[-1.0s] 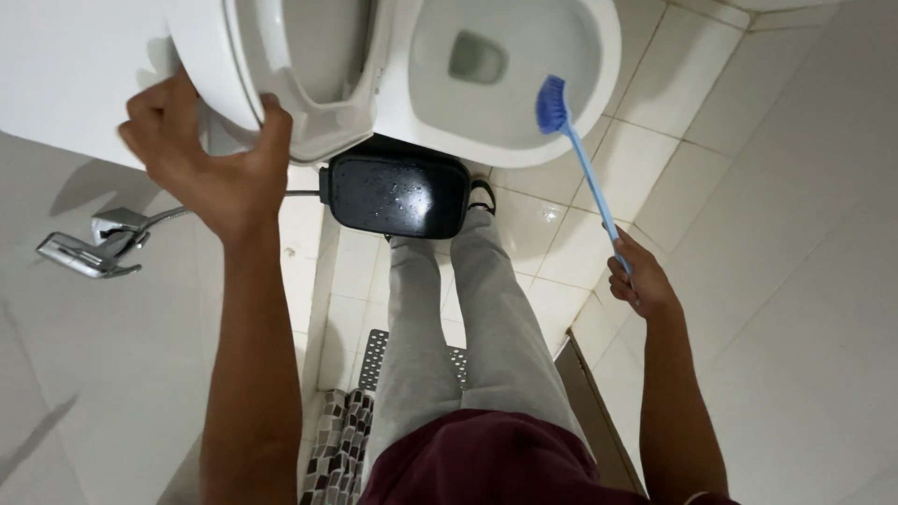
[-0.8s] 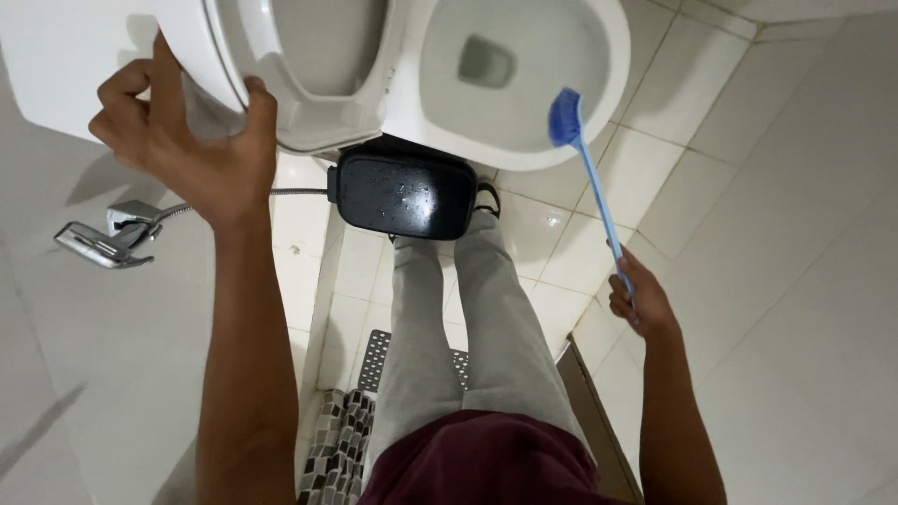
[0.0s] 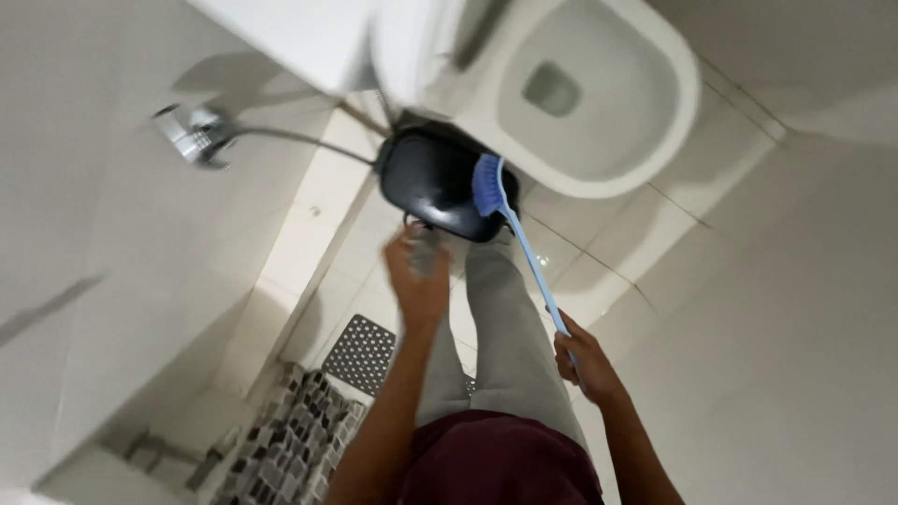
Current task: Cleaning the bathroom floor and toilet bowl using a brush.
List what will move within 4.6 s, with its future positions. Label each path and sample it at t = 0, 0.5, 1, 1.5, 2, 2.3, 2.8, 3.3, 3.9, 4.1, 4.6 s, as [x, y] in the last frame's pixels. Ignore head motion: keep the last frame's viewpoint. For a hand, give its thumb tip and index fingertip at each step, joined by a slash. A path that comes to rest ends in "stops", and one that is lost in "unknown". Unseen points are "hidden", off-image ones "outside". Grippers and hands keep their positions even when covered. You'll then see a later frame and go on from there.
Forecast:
blue toilet brush: [525, 245] [418, 269] [317, 309] [302, 320] [321, 338] [432, 373] [502, 372] [506, 353] [506, 338] [505, 340] [510, 332]
chrome bidet sprayer: [185, 135] [185, 135] [215, 150] [297, 158] [401, 394] [494, 453] [539, 441] [545, 431] stops
left hand: [448, 251]/[417, 228] [436, 304]/[436, 288] [317, 340]/[329, 325] [302, 356]/[309, 338] [319, 378]/[319, 355] [413, 404]/[413, 379] [478, 387]/[483, 368] [480, 369]/[488, 351] [482, 355]/[490, 337] [484, 354]/[492, 337] [487, 347]/[495, 330]
right hand: [559, 334]/[550, 309] [439, 357]/[443, 319] [254, 144]/[273, 108] [312, 125]/[327, 119] [394, 371]/[397, 370] [485, 419]/[485, 424] [523, 408]/[520, 416] [527, 398]/[523, 405] stops

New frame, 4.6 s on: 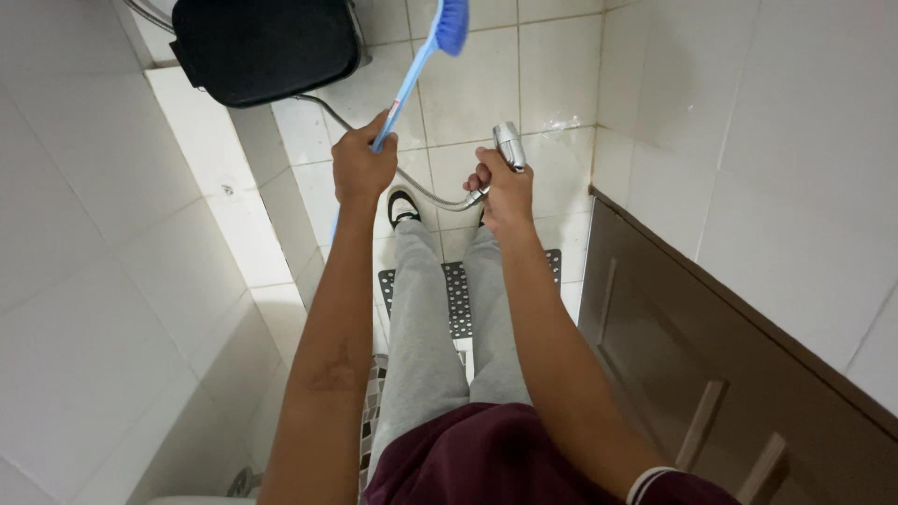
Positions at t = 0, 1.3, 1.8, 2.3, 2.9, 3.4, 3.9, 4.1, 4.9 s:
blue toilet brush: [401, 98] [393, 107] [387, 107] [271, 158] [168, 256] [158, 277] [162, 271] [149, 262] [141, 261]
chrome bidet sprayer: [508, 149] [507, 145] [509, 144] [428, 147] [32, 97] outside outside outside outside
left hand: [392, 137]/[386, 112] [382, 143]/[378, 120] [376, 145]/[370, 121] [286, 203]/[297, 186] [196, 293]/[202, 276] [186, 311]/[191, 295] [192, 308]/[199, 292] [176, 300]/[185, 283] [168, 301]/[180, 284]
right hand: [480, 150]/[483, 161] [478, 144]/[481, 157] [479, 143]/[483, 156] [391, 147]/[398, 148] [17, 127]/[39, 129] outside outside outside outside

